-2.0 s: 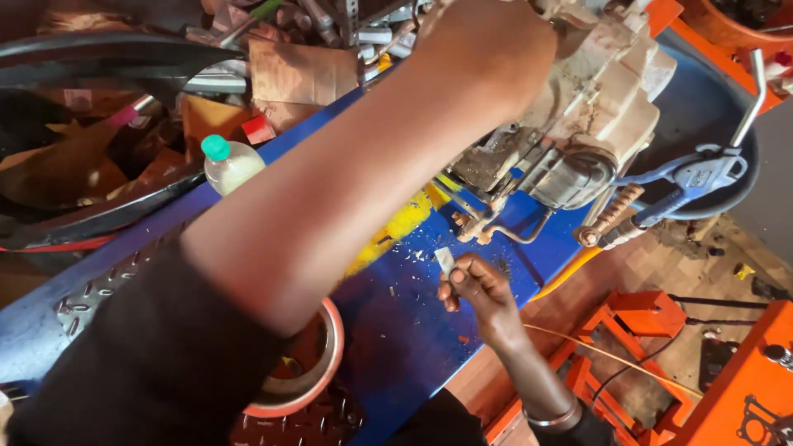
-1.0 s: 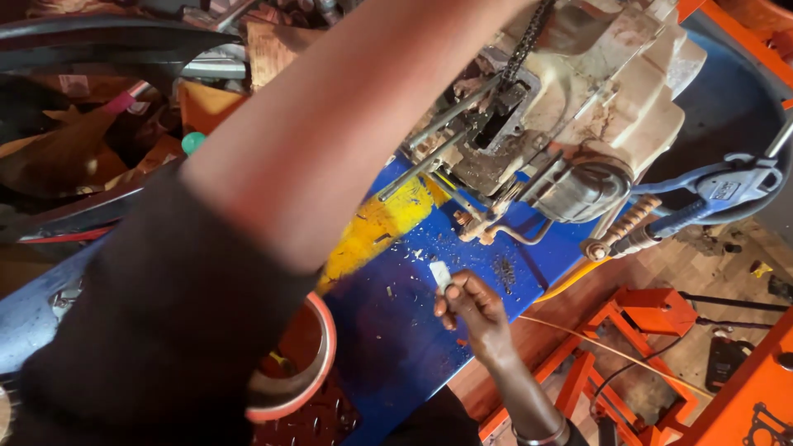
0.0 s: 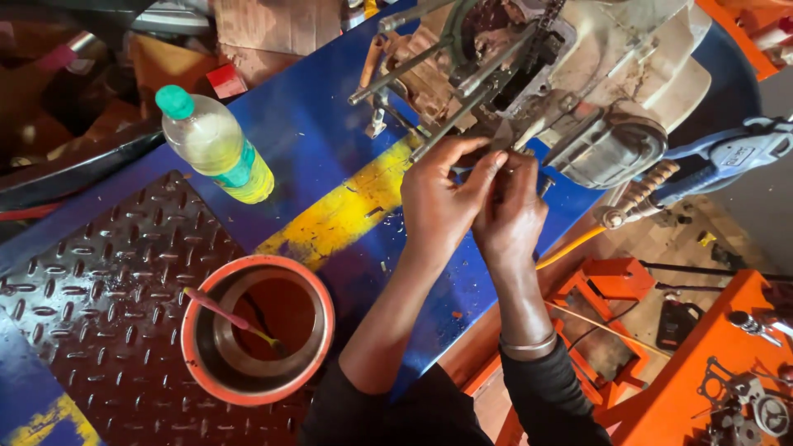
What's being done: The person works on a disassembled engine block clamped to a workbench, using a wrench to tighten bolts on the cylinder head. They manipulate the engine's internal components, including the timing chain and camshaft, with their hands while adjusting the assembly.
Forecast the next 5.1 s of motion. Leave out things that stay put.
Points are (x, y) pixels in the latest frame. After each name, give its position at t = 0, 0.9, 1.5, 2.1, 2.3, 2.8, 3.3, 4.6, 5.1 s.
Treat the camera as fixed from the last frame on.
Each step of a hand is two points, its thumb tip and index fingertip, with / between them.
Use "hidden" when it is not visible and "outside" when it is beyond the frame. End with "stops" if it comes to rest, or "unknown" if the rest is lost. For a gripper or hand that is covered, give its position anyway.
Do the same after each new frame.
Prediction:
flat metal scraper blade: (502, 139) hidden hidden hidden hidden (487, 176) (466, 174) (501, 109) hidden
left hand: (500, 155)/(485, 141) (510, 138)/(497, 130) (502, 132)/(492, 123) (499, 133)/(491, 133) (479, 118)/(474, 116) (474, 170)/(466, 159) (442, 184)/(441, 175) (508, 119)/(464, 85) (504, 121)/(465, 97)
right hand: (481, 169)/(503, 157) (505, 152)/(500, 151) (493, 145)/(486, 149) (488, 148)/(487, 153) (478, 147)/(478, 132) (477, 191)/(492, 182) (496, 189)/(514, 175) (490, 138)/(487, 131) (487, 139)/(487, 132)

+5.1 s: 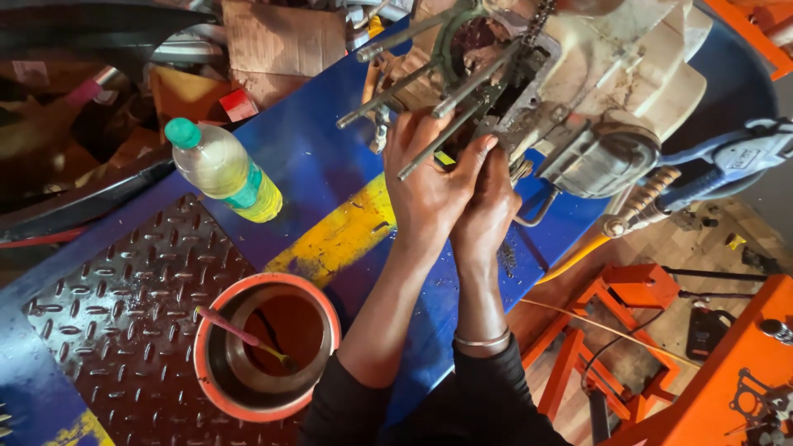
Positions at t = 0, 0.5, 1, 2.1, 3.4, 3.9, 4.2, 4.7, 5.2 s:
left hand: (491, 138)/(451, 117) (493, 144)/(450, 119) (491, 148)/(453, 113) (492, 146)/(458, 115) (485, 131)/(455, 108) (487, 135)/(454, 111) (481, 146)/(460, 130) (488, 139)/(465, 121) (496, 131)/(474, 117)
right hand: (476, 156)/(478, 148) (476, 160)/(474, 164) (475, 156)/(470, 158) (483, 162)/(466, 160) (475, 149)/(460, 141) (476, 154)/(460, 136) (472, 156)/(449, 155) (469, 156)/(461, 146) (469, 148)/(467, 145)

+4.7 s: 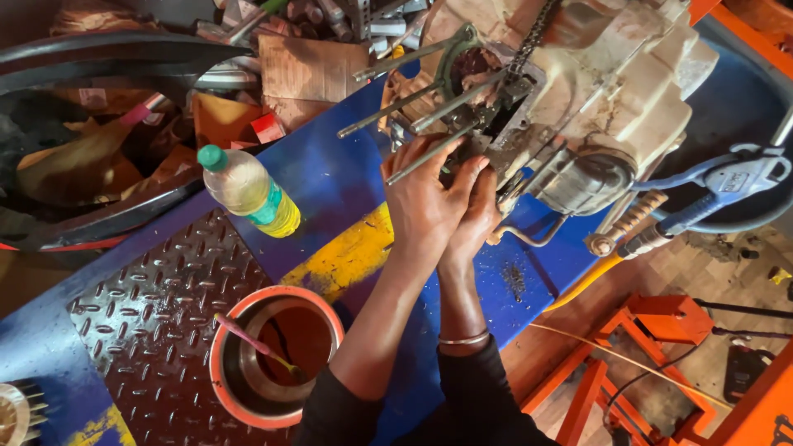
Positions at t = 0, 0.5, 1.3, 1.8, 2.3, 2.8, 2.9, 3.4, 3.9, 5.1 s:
left hand: (481, 157)/(461, 140) (489, 149)/(467, 136) (487, 155)/(464, 135) (478, 144)/(462, 141) (483, 169)/(461, 165) (477, 164)/(456, 161) (478, 165)/(457, 156) (468, 154)/(460, 144) (482, 162)/(468, 158) (480, 160)/(468, 151)
right hand: (469, 172)/(462, 163) (468, 164)/(468, 161) (473, 165)/(465, 156) (470, 160)/(463, 155) (467, 184)/(462, 180) (440, 202)/(454, 187) (443, 200)/(455, 181) (444, 186)/(455, 169) (446, 188)/(471, 163) (449, 189)/(453, 185)

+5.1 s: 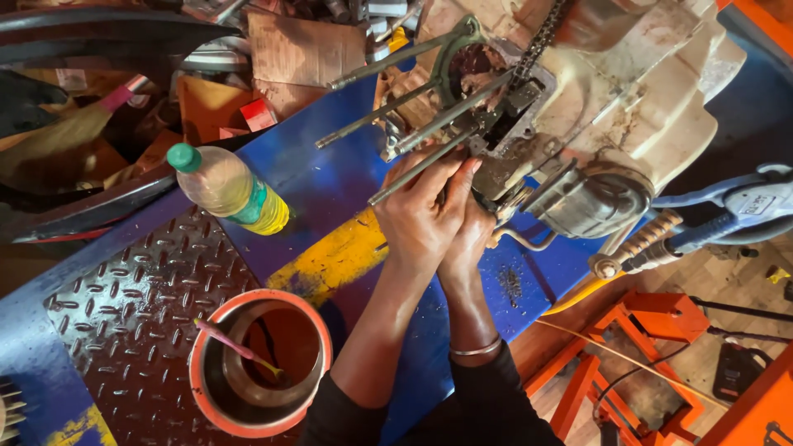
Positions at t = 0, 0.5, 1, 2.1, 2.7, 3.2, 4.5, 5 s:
left hand: (474, 163)/(461, 153) (471, 162)/(457, 155) (473, 165)/(458, 158) (471, 165)/(457, 163) (471, 153)/(458, 146) (467, 147)/(454, 139) (482, 172)/(463, 158) (484, 166)/(469, 150)
right hand: (443, 190)/(447, 185) (443, 187)/(445, 180) (444, 182)/(463, 160) (442, 193)/(444, 185) (454, 184)/(446, 176) (455, 183)/(446, 173) (456, 181)/(453, 170) (457, 172)/(450, 165)

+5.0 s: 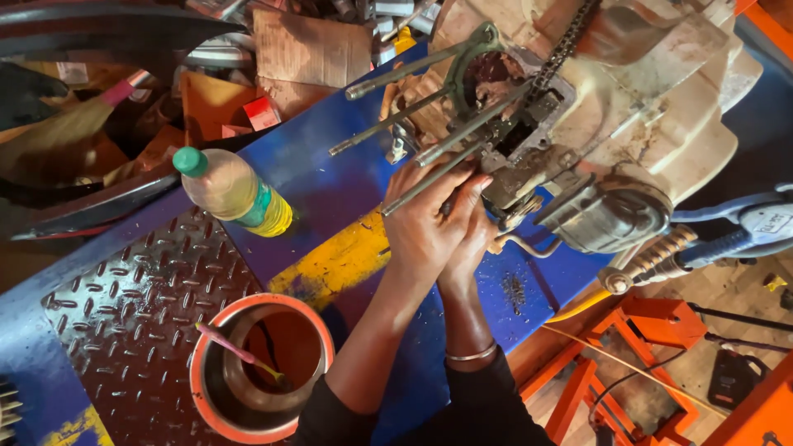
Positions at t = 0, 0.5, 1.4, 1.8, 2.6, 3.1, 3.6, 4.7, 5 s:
flat metal scraper blade: (488, 165) (487, 155) (470, 203) (474, 158) (454, 152) stops
left hand: (485, 183)/(470, 166) (483, 173)/(465, 160) (444, 211)/(441, 206) (444, 161)/(446, 152) (450, 150)/(423, 133) stops
right hand: (456, 185)/(450, 177) (462, 190)/(448, 186) (437, 237)/(441, 232) (520, 238)/(548, 230) (489, 178)/(495, 178) (489, 169)/(493, 173) (495, 172)/(501, 186) stops

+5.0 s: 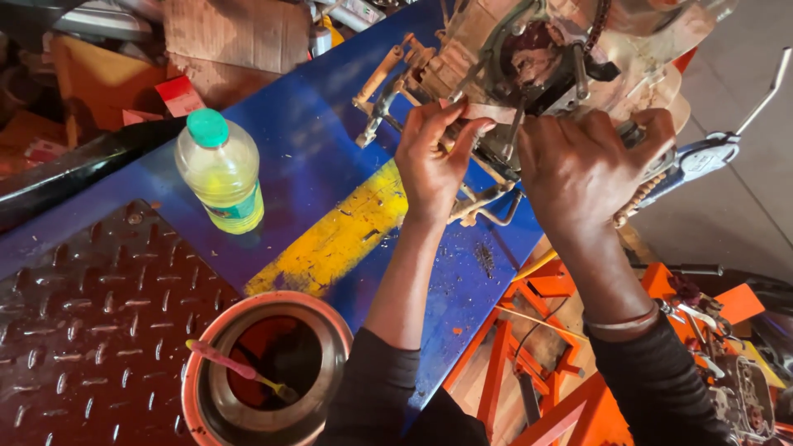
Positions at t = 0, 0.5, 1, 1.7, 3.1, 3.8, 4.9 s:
left hand: (484, 118)/(460, 101) (476, 118)/(451, 108) (473, 99)/(458, 97) (482, 88)/(474, 95) (476, 93)/(476, 98) (477, 94)/(469, 101) (471, 90)/(474, 95)
right hand: (537, 131)/(545, 148) (538, 135)/(541, 151) (536, 138)/(539, 155) (541, 135)/(536, 133) (508, 121)/(531, 114) (529, 136)/(537, 126) (534, 116)/(535, 105)

